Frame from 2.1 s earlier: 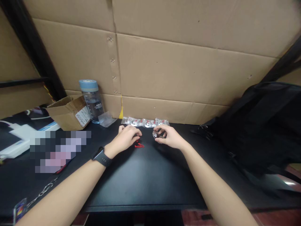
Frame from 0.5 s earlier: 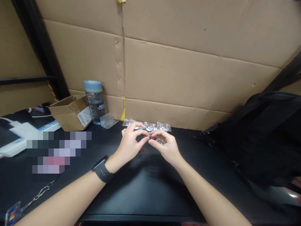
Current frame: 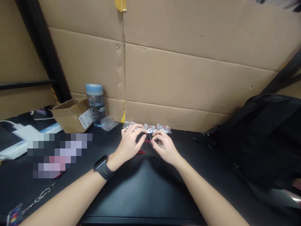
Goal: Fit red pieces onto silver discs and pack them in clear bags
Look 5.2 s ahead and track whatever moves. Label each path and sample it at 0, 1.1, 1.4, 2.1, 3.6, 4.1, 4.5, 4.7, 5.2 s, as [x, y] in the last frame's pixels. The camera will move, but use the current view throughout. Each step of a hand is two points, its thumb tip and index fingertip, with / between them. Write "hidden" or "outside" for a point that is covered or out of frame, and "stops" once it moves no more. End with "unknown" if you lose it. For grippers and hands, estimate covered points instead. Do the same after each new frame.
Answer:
silver disc: [151, 139] [150, 146] stops
silver disc: hidden [161, 145] [161, 144] [155, 135] [149, 137] [148, 143] [137, 143] stops
small red piece: hidden hidden hidden [145, 136] hidden [147, 141] [137, 141] stops
clear plastic bag: [109, 124] [109, 124] [109, 124] [109, 124] [109, 124] [109, 124] [109, 124] [109, 124] [107, 113]
left hand: [145, 135]/[147, 134] [139, 142]/[138, 145] [138, 142]/[136, 144] [145, 136]/[143, 134] [147, 137]/[146, 133] [145, 142]/[146, 135] [137, 136]/[137, 133] [128, 131]/[124, 132] [120, 125]/[118, 120]
right hand: [153, 142]/[152, 144] [162, 150]/[158, 142] [163, 149]/[158, 142] [155, 142]/[157, 130] [152, 141]/[151, 144] [153, 141]/[151, 140] [154, 146]/[151, 143] [154, 146]/[152, 143] [156, 145]/[154, 141]

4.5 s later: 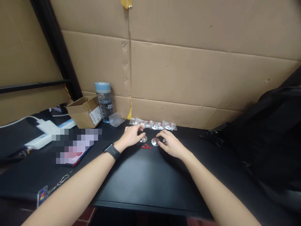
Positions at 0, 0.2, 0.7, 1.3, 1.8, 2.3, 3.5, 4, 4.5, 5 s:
silver disc: [155, 142] [155, 142] [155, 142] [155, 142] [155, 143] [158, 144] [157, 134] [157, 135] [163, 132] [166, 131]
silver disc: [143, 139] [142, 139] [142, 139] [144, 139] [144, 139] [144, 136] [155, 134] [155, 135] [161, 132] [165, 131]
small red piece: [156, 139] [156, 139] [156, 139] [156, 139] hidden hidden [159, 134] [159, 135] [165, 133] [168, 131]
small red piece: [143, 137] [143, 137] [143, 137] hidden hidden hidden [152, 134] [155, 133] [158, 132] [161, 132]
clear plastic bag: [117, 119] [117, 119] [115, 110] [154, 131] [154, 129] [154, 129] [154, 127] [150, 128] [141, 126] [155, 132]
left hand: [144, 132]/[144, 130] [134, 127]/[131, 128] [127, 121]/[125, 117] [152, 141]/[154, 138] [143, 137]/[146, 139] [143, 133]/[142, 136] [154, 134]/[153, 136] [152, 133]/[150, 134] [138, 127]/[140, 123] [151, 138]/[154, 132]
right hand: [159, 142]/[156, 138] [160, 142]/[158, 139] [162, 141]/[160, 137] [159, 143]/[153, 138] [158, 143]/[153, 140] [159, 142]/[157, 144] [158, 133]/[160, 136] [156, 140]/[156, 131] [160, 137]/[160, 129] [164, 134]/[163, 127]

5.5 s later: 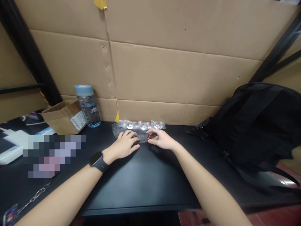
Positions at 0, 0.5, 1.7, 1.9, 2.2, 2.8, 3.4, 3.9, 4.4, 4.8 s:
silver disc: [151, 135] [156, 136] [150, 137] [146, 134] [147, 135] [145, 135] [143, 129] [145, 134] [142, 133] [142, 132]
silver disc: [150, 135] [155, 136] [149, 137] [146, 135] [147, 136] [145, 136] [143, 130] [145, 135] [142, 133] [142, 133]
clear plastic bag: [141, 136] [146, 138] [145, 139] [146, 139] [146, 140] [145, 136] [143, 132] [145, 134] [142, 133] [141, 133]
left hand: [139, 145]/[141, 141] [143, 151]/[146, 147] [144, 156]/[149, 148] [145, 156]/[149, 148] [144, 155]/[147, 152] [140, 145]/[145, 132] [136, 137]/[141, 130] [141, 141]/[143, 134] [139, 140]/[139, 136] [136, 131]/[136, 135]
right hand: [149, 141]/[147, 135] [155, 143]/[153, 135] [149, 142]/[150, 137] [150, 136]/[149, 132] [149, 137]/[147, 135] [156, 146]/[147, 138] [148, 139]/[144, 129] [149, 139]/[144, 136] [148, 138]/[143, 136] [145, 135]/[144, 130]

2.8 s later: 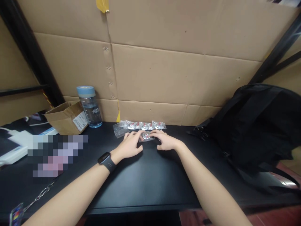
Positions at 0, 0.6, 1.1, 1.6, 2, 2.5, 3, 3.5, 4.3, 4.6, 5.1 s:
silver disc: [146, 136] [144, 130] [146, 135] [143, 133] [143, 133] [145, 126] [142, 126] hidden hidden hidden hidden
silver disc: [146, 136] [144, 131] [146, 135] [143, 134] [143, 134] [145, 126] [142, 127] hidden hidden hidden hidden
silver disc: [156, 140] [156, 140] [156, 140] [156, 140] [156, 140] [156, 140] [156, 140] [156, 140] [159, 138] [156, 136] [138, 133]
small red piece: [138, 148] [138, 148] [138, 148] [138, 148] [138, 148] [138, 148] [138, 148] [138, 148] [139, 148] [139, 148] [141, 135]
clear plastic bag: [146, 137] [144, 133] [146, 135] [143, 134] [142, 134] [145, 126] [142, 127] hidden hidden hidden hidden
clear plastic bag: [120, 130] [120, 130] [120, 130] [120, 130] [120, 130] [123, 129] [125, 131] [131, 136] [133, 136] stops
left hand: [141, 145]/[146, 133] [137, 138]/[142, 131] [142, 141]/[144, 135] [140, 141]/[140, 137] [137, 131]/[138, 136] [126, 135]/[125, 135] [127, 138]/[129, 138] [132, 144]/[135, 145] [138, 147]/[140, 147] [139, 147]/[137, 149] [143, 135]/[143, 135]
right hand: [157, 147]/[148, 138] [149, 140]/[145, 130] [150, 139]/[145, 136] [149, 139]/[144, 136] [146, 136]/[145, 130] [143, 125]/[143, 126] [142, 130]/[142, 125] [166, 132]/[165, 130] [161, 141]/[157, 136] [159, 141]/[154, 135] [144, 140]/[147, 133]

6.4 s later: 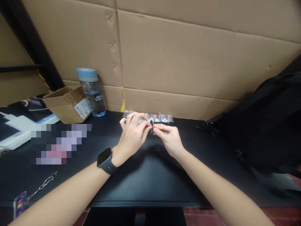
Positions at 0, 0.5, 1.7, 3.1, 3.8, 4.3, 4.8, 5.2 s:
silver disc: [152, 127] [154, 129] [156, 140] stops
silver disc: hidden hidden [168, 133] [155, 125] [153, 126] [154, 130] [152, 138] [149, 138]
small red piece: hidden hidden [141, 142] [149, 126] [151, 128] [153, 130] [150, 130] [149, 130]
left hand: [149, 126]/[149, 127] [150, 128]/[151, 129] [141, 141]/[139, 142] [150, 125]/[150, 127] [150, 127]/[151, 127] [151, 128]/[152, 129] [154, 136]/[154, 133] [152, 139]/[153, 140]
right hand: [154, 130]/[153, 126] [155, 130]/[154, 131] [168, 138]/[165, 130] [155, 132]/[157, 121] [154, 133]/[154, 130] [156, 131]/[154, 132] [155, 140]/[154, 140] [155, 138]/[154, 140]

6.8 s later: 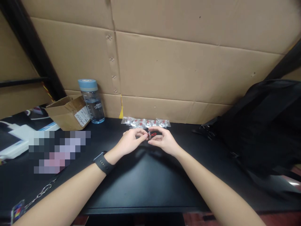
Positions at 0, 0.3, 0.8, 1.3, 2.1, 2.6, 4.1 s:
silver disc: [150, 134] [155, 138] [160, 146] [153, 145] [148, 142] [148, 140] [148, 136]
silver disc: [149, 134] [153, 138] [159, 147] [152, 146] [147, 143] [148, 140] [148, 137]
small red piece: [154, 134] [158, 136] [160, 143] [155, 142] [149, 140] [149, 138] [147, 135]
clear plastic bag: hidden [138, 133] [148, 140] [148, 139] [144, 137] [144, 138] [148, 141]
left hand: [147, 135]/[147, 136] [140, 144]/[137, 144] [144, 155]/[152, 150] [141, 155]/[152, 154] [139, 155]/[150, 151] [140, 155]/[150, 151] [143, 144]/[144, 140]
right hand: [149, 143]/[149, 130] [154, 145]/[151, 134] [159, 157]/[158, 149] [155, 151]/[153, 145] [151, 145]/[146, 141] [148, 143]/[147, 135] [154, 144]/[153, 140]

